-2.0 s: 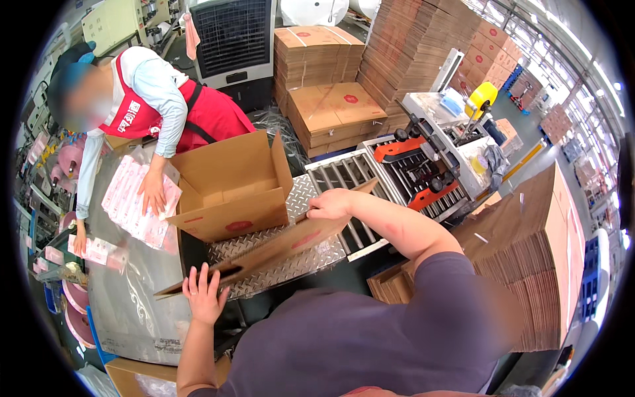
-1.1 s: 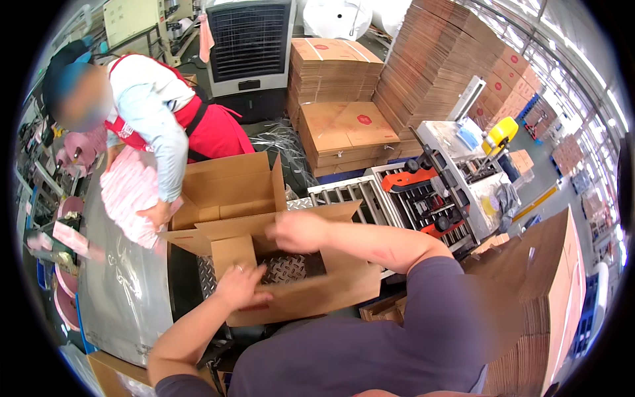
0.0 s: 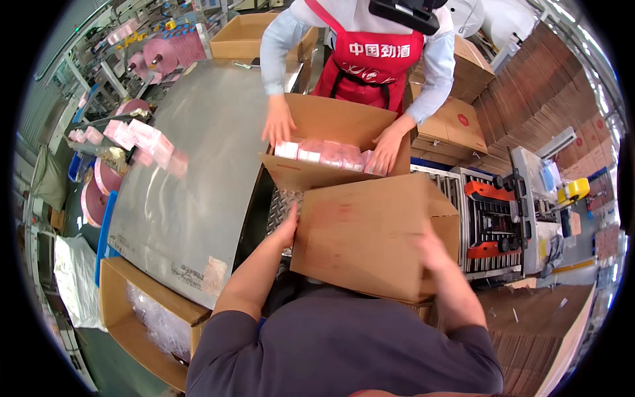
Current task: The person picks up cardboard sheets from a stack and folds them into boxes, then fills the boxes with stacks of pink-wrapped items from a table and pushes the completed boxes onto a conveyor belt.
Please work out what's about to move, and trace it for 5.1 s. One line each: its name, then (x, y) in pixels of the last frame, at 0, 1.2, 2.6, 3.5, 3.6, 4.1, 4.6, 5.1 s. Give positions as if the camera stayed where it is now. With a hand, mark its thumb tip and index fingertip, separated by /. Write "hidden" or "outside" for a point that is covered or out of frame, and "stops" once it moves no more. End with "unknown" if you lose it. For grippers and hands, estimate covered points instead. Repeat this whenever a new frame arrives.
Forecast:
brown cardboard box: (365, 236) (349, 235) (333, 212) (321, 226) (324, 223) (322, 224) (318, 218) (315, 212)
small clear plastic packet: hidden hidden hidden (287, 218) (338, 225) (338, 225) hidden hidden
left hand: (298, 202)/(316, 216) (277, 222)/(292, 232) (181, 326)/(180, 323) (285, 231)/(288, 218) (314, 237)/(304, 222) (279, 242)/(272, 235) (289, 244)/(280, 243) (224, 210)/(219, 202)
right hand: (406, 240)/(406, 217) (436, 239)/(427, 244) (381, 232)/(386, 227) (381, 242)/(382, 237) (378, 243)/(381, 239) (374, 241)/(372, 238) (382, 239)/(383, 236) (343, 228)/(344, 227)

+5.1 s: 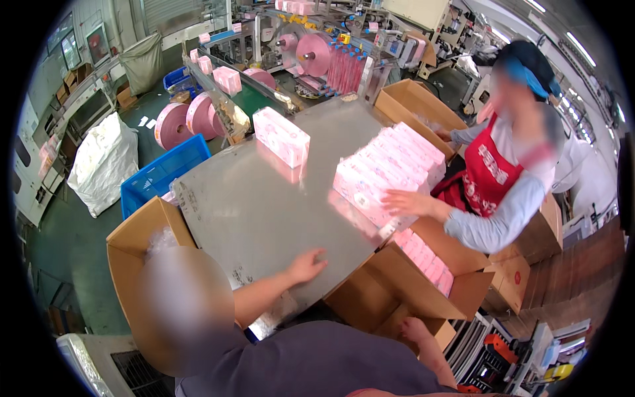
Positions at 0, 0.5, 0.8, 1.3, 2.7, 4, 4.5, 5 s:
pink wrapped tissue pack: (282, 137) (263, 121) (267, 140) (297, 180) hidden (347, 185) (338, 181) (358, 208)
pink wrapped tissue pack: (227, 80) (227, 80) (227, 80) (263, 115) hidden (318, 183) (307, 170) (332, 197)
pink wrapped tissue pack: (205, 65) (205, 65) (205, 65) (205, 65) (282, 132) (301, 215) (303, 221) (303, 221)
pink wrapped tissue pack: hidden (192, 54) (192, 54) (192, 54) (192, 54) (273, 202) (275, 216) (273, 216)
pink wrapped tissue pack: hidden hidden hidden (193, 53) (193, 53) (193, 53) (273, 133) (245, 205)
left hand: (327, 262)/(323, 249) (319, 143)/(310, 130) (333, 203)/(331, 184) (311, 148)/(301, 139) (305, 172)/(300, 163) (284, 243)/(284, 220) (295, 143)/(291, 138) (224, 205)/(217, 199)
right hand: (399, 327)/(399, 326) (344, 293)/(341, 286) (338, 246)/(346, 231) (329, 243)/(343, 216) unknown

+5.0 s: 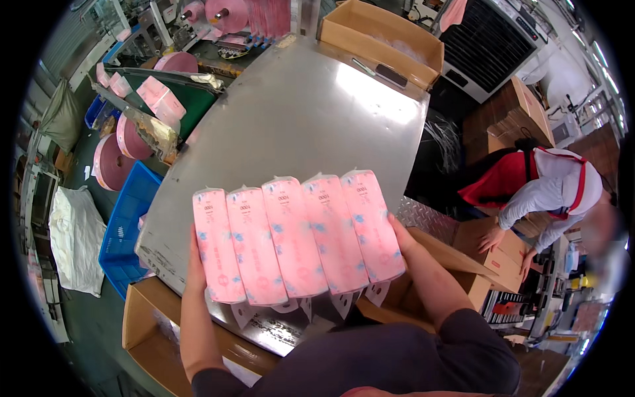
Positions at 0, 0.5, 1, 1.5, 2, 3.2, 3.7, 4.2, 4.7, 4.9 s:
pink wrapped tissue pack: (373, 225) (489, 253) (462, 300) (430, 293) (447, 297) hidden hidden hidden hidden hidden
pink wrapped tissue pack: (334, 234) (535, 269) (495, 286) (505, 270) (505, 270) hidden hidden hidden hidden hidden
pink wrapped tissue pack: (295, 238) (430, 258) (454, 283) (481, 272) (481, 272) hidden hidden hidden hidden hidden
pink wrapped tissue pack: (257, 246) (353, 253) (409, 274) (409, 271) (409, 271) hidden hidden hidden hidden hidden
pink wrapped tissue pack: (218, 246) (297, 241) (395, 266) (389, 261) (389, 261) hidden hidden hidden hidden hidden
pink wrapped tissue pack: (161, 100) (161, 100) (161, 100) (161, 100) (161, 100) (256, 158) (349, 177) (341, 152) (324, 146) (331, 143)
pink wrapped tissue pack: (120, 85) (120, 85) (120, 85) (120, 85) (120, 85) (120, 85) (245, 148) (306, 167) (300, 162) (306, 163)
pink wrapped tissue pack: hidden hidden hidden hidden hidden (166, 126) (166, 126) (236, 140) (265, 152) (265, 152)
pink wrapped tissue pack: hidden hidden hidden hidden hidden (110, 123) (110, 123) (110, 123) (190, 132) (200, 145)
left hand: (197, 251)/(186, 244) (262, 220)/(275, 222) (384, 259)/(373, 244) (427, 299)/(416, 289) (428, 304)/(436, 289) (306, 164)/(289, 146) (251, 178)/(227, 140) (291, 153)/(281, 144) (247, 133)/(238, 125) (257, 145)/(254, 131)
right hand: (384, 215)/(370, 215) (502, 241)/(486, 237) (470, 273)/(461, 275) (442, 283)/(441, 275) (442, 318)/(446, 296) (383, 259)/(378, 245) (340, 196)/(354, 161) (327, 171)/(342, 145) (311, 170)/(323, 144) (317, 165)/(330, 139)

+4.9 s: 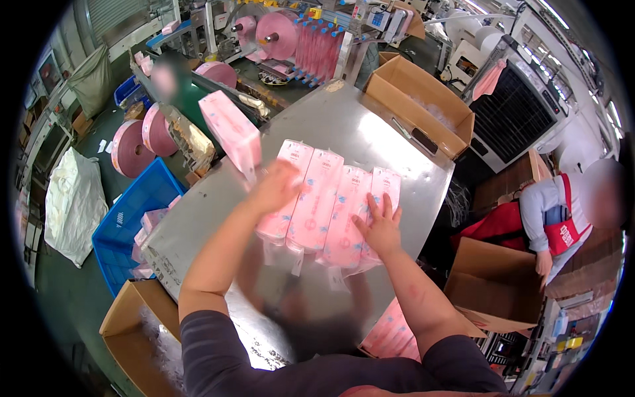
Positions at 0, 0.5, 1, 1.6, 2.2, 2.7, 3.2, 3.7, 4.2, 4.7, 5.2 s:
brown cardboard box: (407, 328) (407, 328) (407, 328) (407, 328) (407, 328) (407, 328) (431, 344) (446, 351) (450, 349) (453, 347) (510, 343)
pink wrapped tissue pack: (383, 208) (394, 232) (424, 317) (555, 345) (513, 364) (526, 361) (531, 369) (531, 369) hidden hidden hidden
pink wrapped tissue pack: (347, 216) (354, 229) (370, 304) (512, 346) (487, 362) (508, 360) (519, 367) (519, 367) (519, 367) hidden hidden
pink wrapped tissue pack: (315, 200) (322, 223) (333, 301) (491, 345) (476, 358) (501, 357) (516, 359) (516, 359) (516, 359) hidden hidden
pink wrapped tissue pack: (284, 191) (290, 236) (297, 310) (448, 346) (426, 344) (438, 343) (431, 342) (431, 342) (431, 342) hidden hidden
pink wrapped tissue pack: (230, 134) (251, 198) (246, 286) (372, 317) (398, 330) (419, 333) (416, 333) (416, 333) hidden hidden hidden
left hand: (302, 188)/(300, 172) (278, 246)/(265, 233) (233, 273)/(213, 254) (333, 290)/(340, 293) (400, 335)/(389, 312) (407, 358)/(423, 334) (395, 328)/(394, 302) (414, 385)/(429, 351) (411, 334)/(406, 303) (404, 325)/(396, 314) (482, 327)/(475, 320)
right hand: (354, 219)/(368, 197) (358, 234)/(371, 206) (403, 270)/(395, 259) (511, 304)/(486, 301) (452, 355)/(452, 350) (436, 373)/(446, 355) (456, 361)/(471, 346) (445, 369)/(448, 360) (474, 341)/(488, 329) (452, 356)/(463, 345) (498, 345)/(504, 338)

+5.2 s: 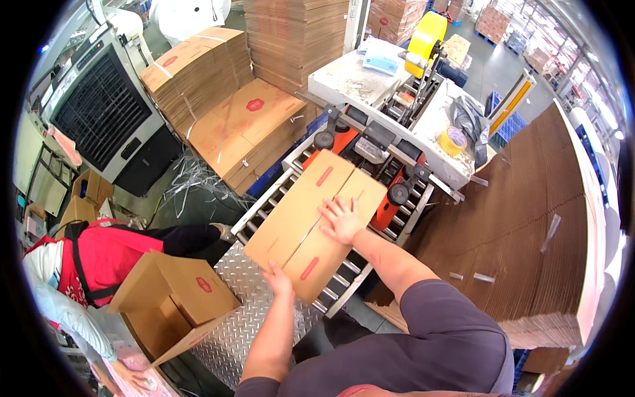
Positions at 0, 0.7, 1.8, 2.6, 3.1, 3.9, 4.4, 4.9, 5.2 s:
brown cardboard box: (316, 223) (356, 195) hidden hidden hidden hidden hidden hidden hidden
brown cardboard box: hidden hidden hidden outside (251, 365) (237, 380) (239, 368) (273, 353) (278, 324)
left hand: (270, 261)/(263, 261) (293, 348)/(290, 344) outside/(195, 393) outside outside/(256, 384) outside (198, 391)/(221, 373) (235, 381)/(233, 377) (223, 370)/(222, 368)
right hand: (324, 226)/(322, 207) (388, 293)/(389, 284) unknown

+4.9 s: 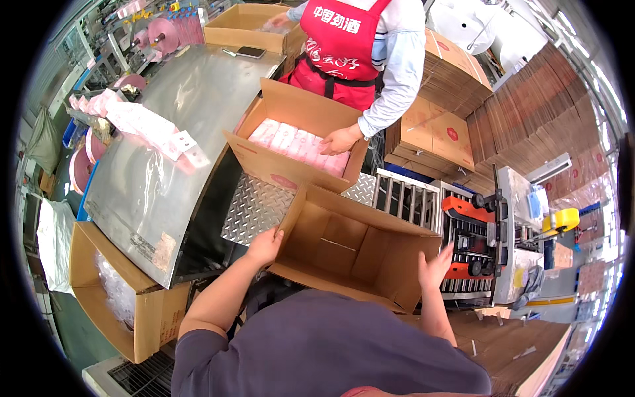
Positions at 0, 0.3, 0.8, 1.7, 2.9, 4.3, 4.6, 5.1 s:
brown cardboard box: (349, 250) (343, 243) (292, 226) (296, 203) (292, 209) (278, 222) (281, 225) (266, 213)
small clear plastic packet: hidden hidden hidden hidden (137, 309) (130, 209) (315, 241) (315, 241)
left hand: (282, 232)/(278, 228) (253, 215)/(248, 213) (186, 215)/(217, 219) (115, 274)/(108, 276) (121, 302)/(121, 302) (128, 216)/(128, 214) (105, 286)/(100, 291) (115, 204)/(101, 192)
right hand: (425, 253)/(442, 245) (430, 263)/(426, 265) (390, 235)/(385, 239) (354, 240)/(358, 238) (358, 238)/(362, 234) (346, 249)/(354, 231) (346, 248)/(358, 230) (269, 211)/(277, 201)

